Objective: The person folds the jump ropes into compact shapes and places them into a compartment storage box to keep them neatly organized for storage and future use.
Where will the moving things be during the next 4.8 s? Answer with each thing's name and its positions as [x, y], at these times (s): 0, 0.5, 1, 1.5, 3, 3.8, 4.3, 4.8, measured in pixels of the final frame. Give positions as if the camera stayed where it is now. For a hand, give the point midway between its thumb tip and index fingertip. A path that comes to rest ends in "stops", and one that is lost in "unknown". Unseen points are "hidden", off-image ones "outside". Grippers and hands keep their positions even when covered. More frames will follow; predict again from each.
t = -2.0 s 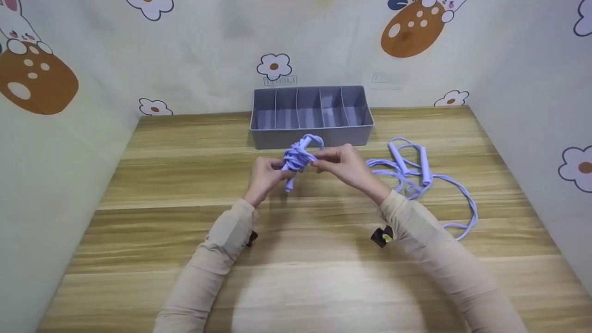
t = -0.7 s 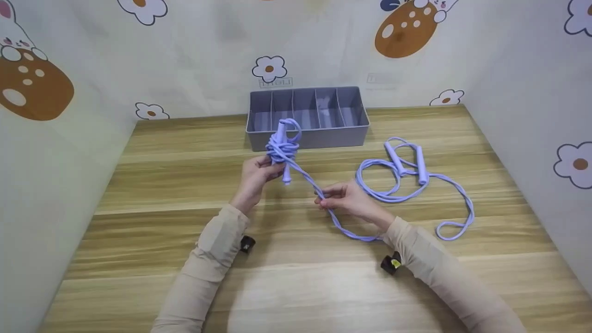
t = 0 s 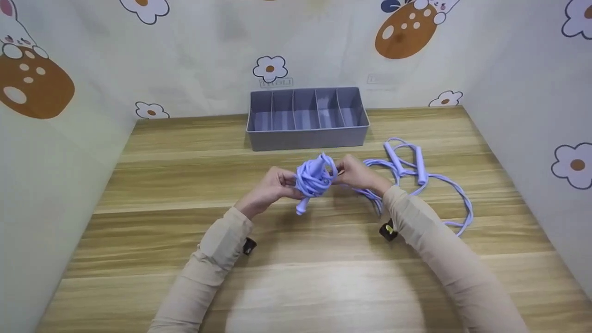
light purple jump rope: [314, 179] [317, 210] [311, 204] [298, 179] [304, 171] [310, 175] [313, 178] [311, 183]
left hand: [303, 195] [301, 221] [295, 216] [289, 197] [298, 187] [304, 193] [306, 197] [306, 200]
right hand: [325, 184] [319, 179] [313, 174] [309, 169] [319, 194] [323, 185] [324, 173] [322, 173]

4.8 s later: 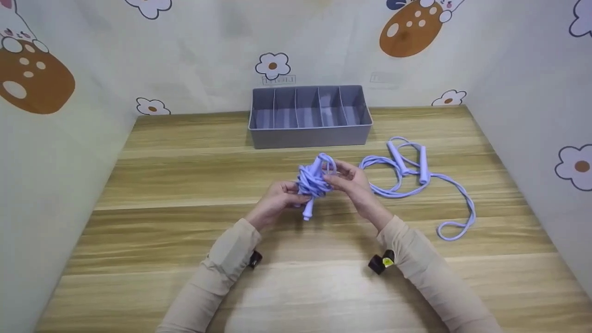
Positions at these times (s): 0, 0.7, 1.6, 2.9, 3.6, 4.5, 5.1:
light purple jump rope: [314, 181] [312, 178] [312, 177] [314, 177] [310, 177] [308, 179] [299, 165]
left hand: [308, 199] [304, 196] [303, 196] [303, 194] [301, 196] [299, 197] [296, 183]
right hand: [324, 172] [325, 169] [325, 166] [330, 165] [325, 165] [317, 167] [306, 170]

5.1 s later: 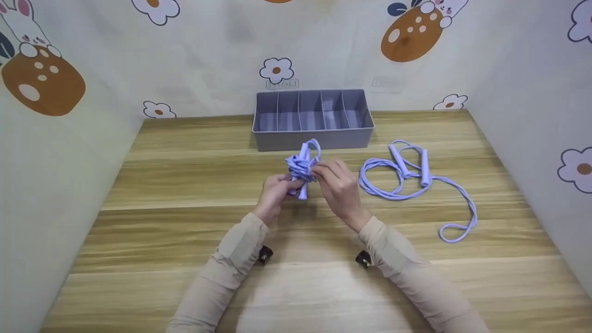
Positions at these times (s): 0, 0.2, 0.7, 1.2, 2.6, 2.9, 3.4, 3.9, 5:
light purple jump rope: [302, 166] [303, 164] [301, 161] [303, 166] [312, 159] [312, 153] [313, 137] [312, 120] [313, 100]
left hand: [299, 185] [298, 181] [294, 177] [297, 180] [308, 174] [309, 168] [310, 153] [308, 137] [306, 117]
right hand: [308, 172] [312, 172] [329, 164] [324, 169] [320, 150] [323, 143] [327, 137] [323, 119] [319, 96]

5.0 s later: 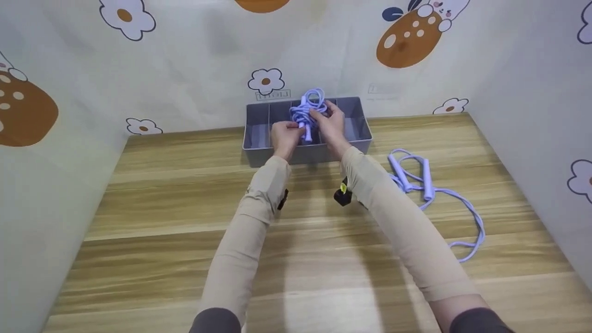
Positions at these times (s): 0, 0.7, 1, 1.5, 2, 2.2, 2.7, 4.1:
light purple jump rope: [306, 113] [305, 116] [306, 116] [303, 116] [300, 119] [302, 119] [303, 125] [303, 125]
left hand: [299, 131] [293, 126] [295, 119] [294, 133] [294, 134] [293, 129] [283, 127] [279, 177]
right hand: [313, 108] [310, 107] [307, 107] [303, 122] [302, 124] [304, 120] [325, 115] [353, 165]

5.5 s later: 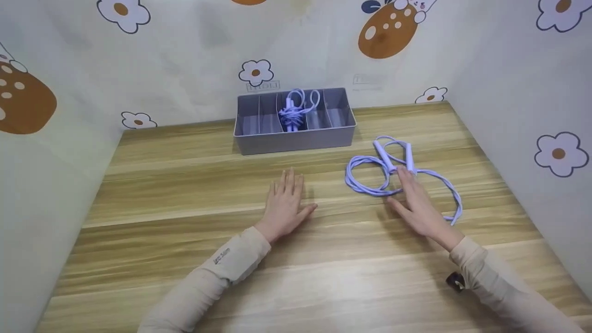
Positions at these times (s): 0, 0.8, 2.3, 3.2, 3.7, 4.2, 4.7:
light purple jump rope: [397, 168] [397, 168] [397, 168] [396, 163] [396, 160] [393, 156] [390, 160]
left hand: [307, 191] [357, 177] [412, 171] [404, 163] [397, 163] [391, 159] [389, 168]
right hand: [391, 186] [403, 192] [417, 190] [422, 189] [421, 189] [419, 190] [416, 192]

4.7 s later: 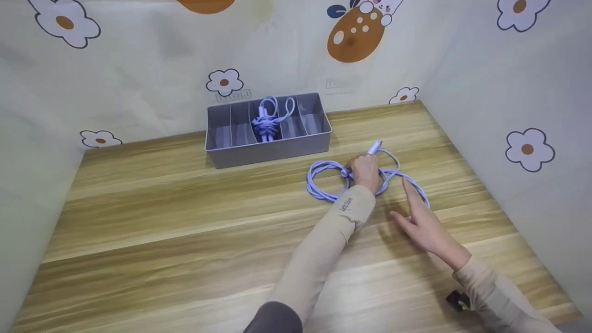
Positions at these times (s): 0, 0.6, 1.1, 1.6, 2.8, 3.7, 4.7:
light purple jump rope: [368, 165] [368, 167] [360, 163] [356, 176] [334, 187] [332, 191] [333, 194]
left hand: [367, 172] [360, 165] [352, 166] [351, 185] [334, 190] [325, 202] [332, 215]
right hand: [395, 197] [397, 197] [391, 192] [367, 182] [335, 180] [334, 182] [328, 178]

